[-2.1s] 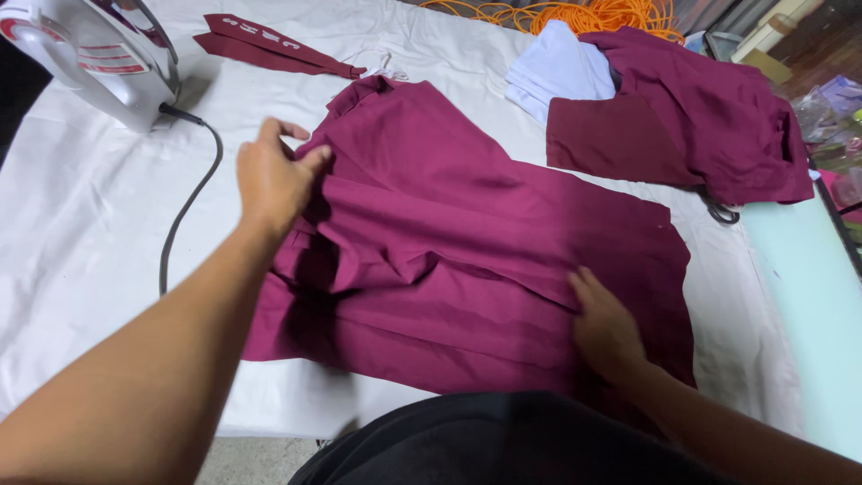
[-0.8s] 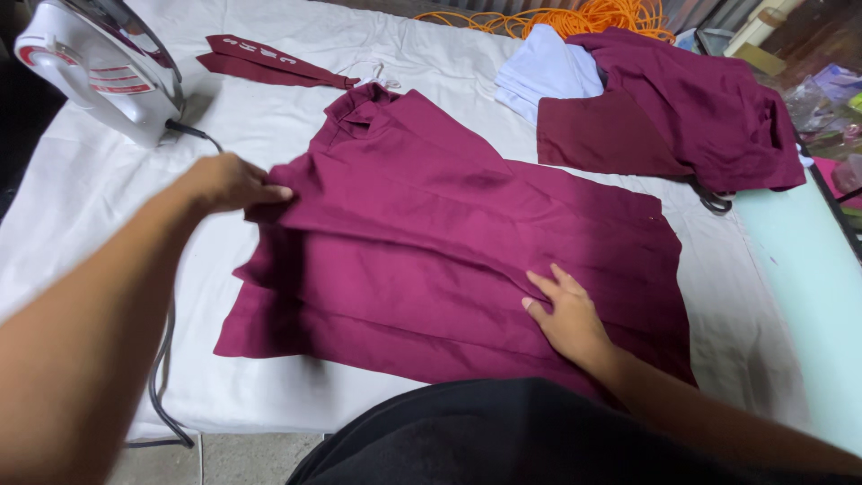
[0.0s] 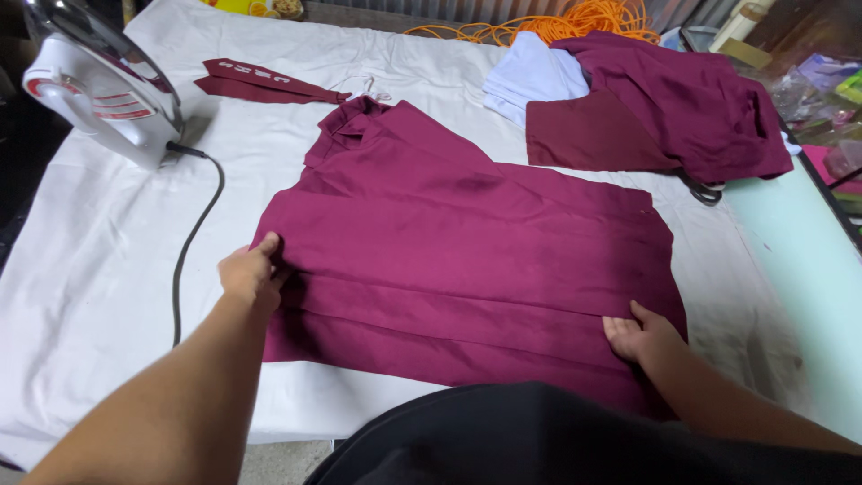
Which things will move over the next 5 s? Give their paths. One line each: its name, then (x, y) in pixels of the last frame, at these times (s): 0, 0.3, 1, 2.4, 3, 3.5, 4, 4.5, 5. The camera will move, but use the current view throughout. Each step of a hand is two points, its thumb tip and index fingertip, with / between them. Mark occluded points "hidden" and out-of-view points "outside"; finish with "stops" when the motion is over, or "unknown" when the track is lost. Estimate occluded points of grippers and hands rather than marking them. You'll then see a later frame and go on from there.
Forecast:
maroon pleated skirt: (465, 256) (460, 262) (466, 274) (449, 257) (454, 259) (449, 247) stops
left hand: (273, 234)/(258, 247) (292, 250)/(290, 268) (273, 256)/(266, 265) (287, 176)/(287, 183) (368, 133)/(373, 160) (300, 116)/(299, 118) (305, 154)/(294, 142) (323, 95)/(310, 96) (322, 138)/(330, 134)
right hand: (637, 307)/(626, 313) (613, 301)/(600, 310) (636, 314)/(628, 314) (554, 242)/(563, 240) (488, 195)/(492, 178) (493, 190)/(501, 190) (498, 192)/(507, 195) (478, 170)/(480, 151) (423, 162)/(420, 137)

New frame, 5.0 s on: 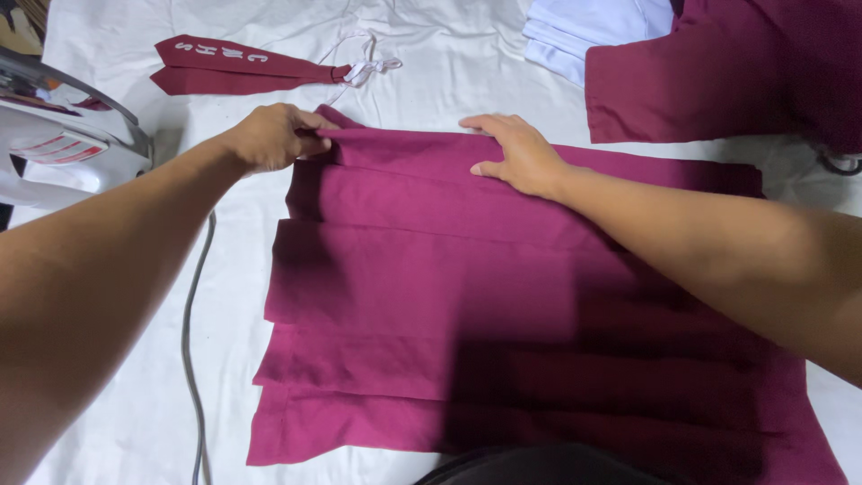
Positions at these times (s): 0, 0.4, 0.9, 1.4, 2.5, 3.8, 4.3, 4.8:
maroon pleated skirt: (519, 286) (519, 287) (516, 286) (513, 288) (520, 283) (542, 289) (556, 310) (577, 331)
left hand: (329, 148)/(338, 136) (321, 129)/(310, 116) (326, 130)/(311, 119) (325, 134)/(306, 120) (319, 157)/(304, 153) (289, 216)/(280, 232) (300, 428)/(301, 454) (299, 409)/(301, 421)
right hand: (473, 171)/(465, 134) (474, 160)/(486, 150) (493, 158)/(512, 148) (503, 164)/(528, 140) (758, 196)/(782, 193) (544, 277)/(549, 236) (656, 443)/(672, 382) outside/(636, 426)

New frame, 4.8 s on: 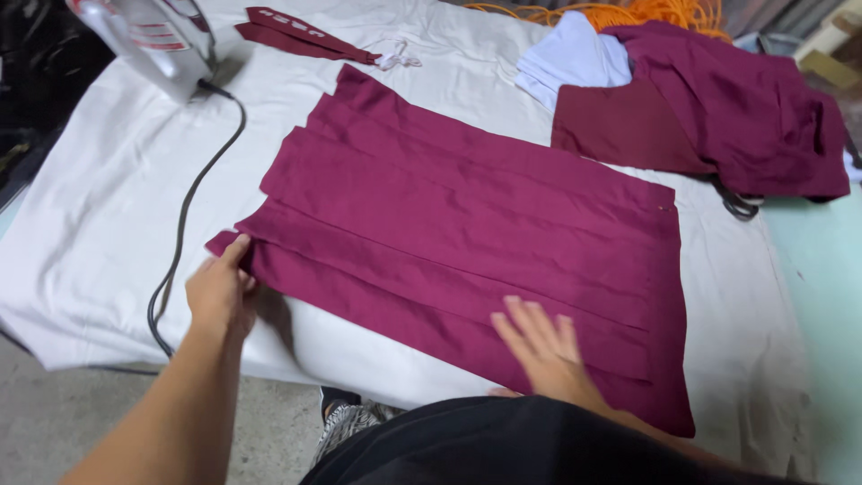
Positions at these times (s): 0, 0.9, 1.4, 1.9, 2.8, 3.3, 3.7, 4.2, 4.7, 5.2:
maroon pleated skirt: (471, 232) (479, 235) (450, 220) (447, 219) (403, 204) (405, 194) (410, 197) (420, 193) (410, 198) (420, 198)
left hand: (246, 236)/(244, 247) (241, 232)/(232, 235) (243, 193)/(226, 201) (246, 238)/(239, 244) (227, 251)/(221, 241) (225, 233)/(218, 243) (234, 243)/(226, 241) (233, 249)/(242, 233) (219, 246)/(229, 237) (235, 243)/(233, 247)
right hand: (490, 386)/(500, 313) (436, 285)/(442, 276) (422, 255)/(431, 255) (388, 271)/(411, 262) (267, 245)/(286, 237) (274, 209)/(290, 201) (265, 221)/(269, 202) (271, 226)/(244, 188) (243, 154)/(229, 144) (249, 156)/(248, 142)

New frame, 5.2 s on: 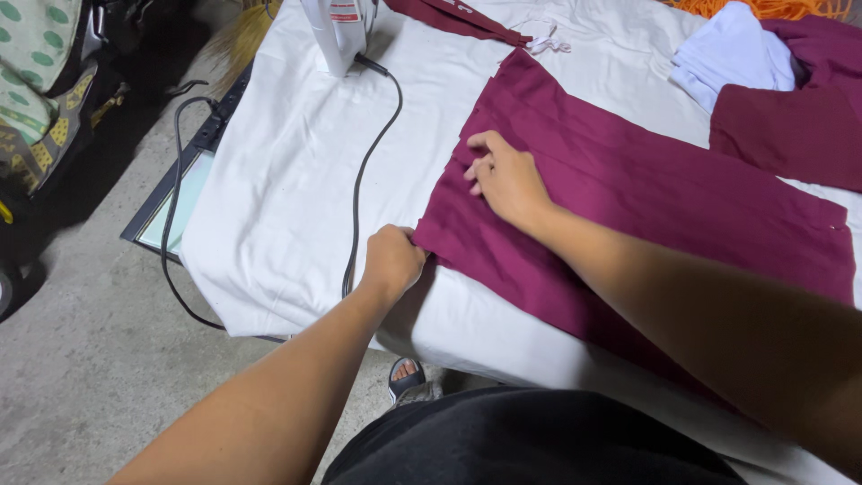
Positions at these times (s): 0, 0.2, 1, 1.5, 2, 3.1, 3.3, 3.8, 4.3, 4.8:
maroon pleated skirt: (626, 222) (628, 231) (636, 249) (633, 255) (654, 272) (612, 263) stops
white and red clothes iron: (339, 19) (339, 19) (339, 19) (339, 19) (339, 19) (339, 19) outside outside (664, 264) (716, 424)
left hand: (428, 242)/(419, 245) (432, 241)/(411, 236) (407, 224)/(410, 242) (424, 244)/(418, 249) (417, 250)/(412, 247) (381, 215)/(373, 211) (329, 50)/(285, 18) outside (788, 325)/(821, 304) (817, 475)/(838, 459)
right hand: (480, 162)/(475, 147) (486, 238)/(479, 216) (444, 291)/(444, 246) (419, 287)/(440, 234) (659, 400)/(679, 369) (416, 307)/(450, 255) (369, 281)/(428, 241) (352, 275)/(420, 239) (347, 289)/(425, 260) (368, 298)/(439, 273)

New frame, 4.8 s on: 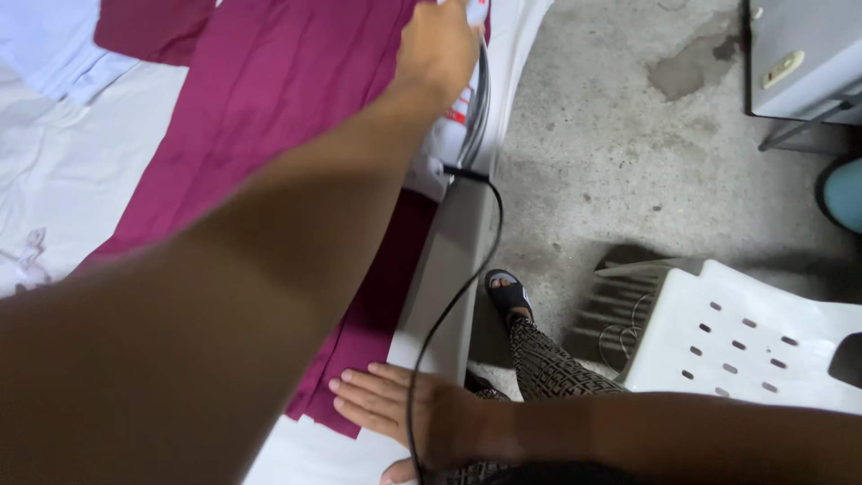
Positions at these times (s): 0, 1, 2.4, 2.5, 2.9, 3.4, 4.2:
white and red clothes iron: (451, 101) (435, 121) (387, 285) (380, 303) (364, 351) (344, 396) (352, 354)
left hand: (478, 27)/(461, 4) (463, 63)/(455, 2) (412, 225)/(403, 164) (406, 239)/(395, 178) (391, 283)/(379, 221) (380, 330)/(367, 265) (385, 281)/(368, 219)
right hand: outside/(344, 402) (381, 466)/(339, 419) outside/(379, 454) (462, 462)/(417, 441) (499, 183)/(486, 160) (453, 205)/(430, 175) (473, 130)/(445, 106)

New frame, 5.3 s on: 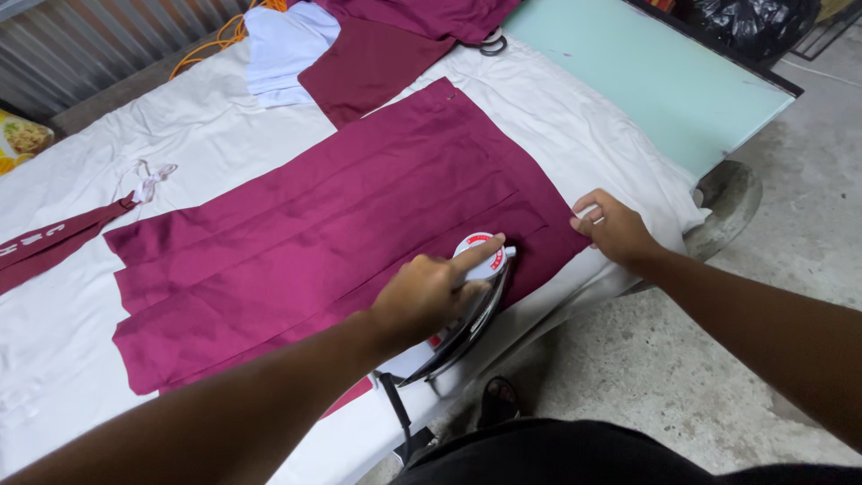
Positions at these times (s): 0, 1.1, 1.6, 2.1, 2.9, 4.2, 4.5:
maroon pleated skirt: (357, 249) (376, 250) (339, 265) (339, 265) (309, 250) (305, 243) (302, 236)
white and red clothes iron: (444, 313) (221, 461) outside outside outside outside outside
left hand: (490, 289)/(501, 232) (265, 438)/(287, 367) outside outside outside (157, 477)/outside (175, 467)/(170, 470)
right hand: (572, 225)/(578, 221) (571, 218)/(590, 220) (377, 313)/(367, 301) outside/(184, 468) (143, 442)/(148, 418) (174, 445)/(184, 424) (165, 434)/(183, 410)

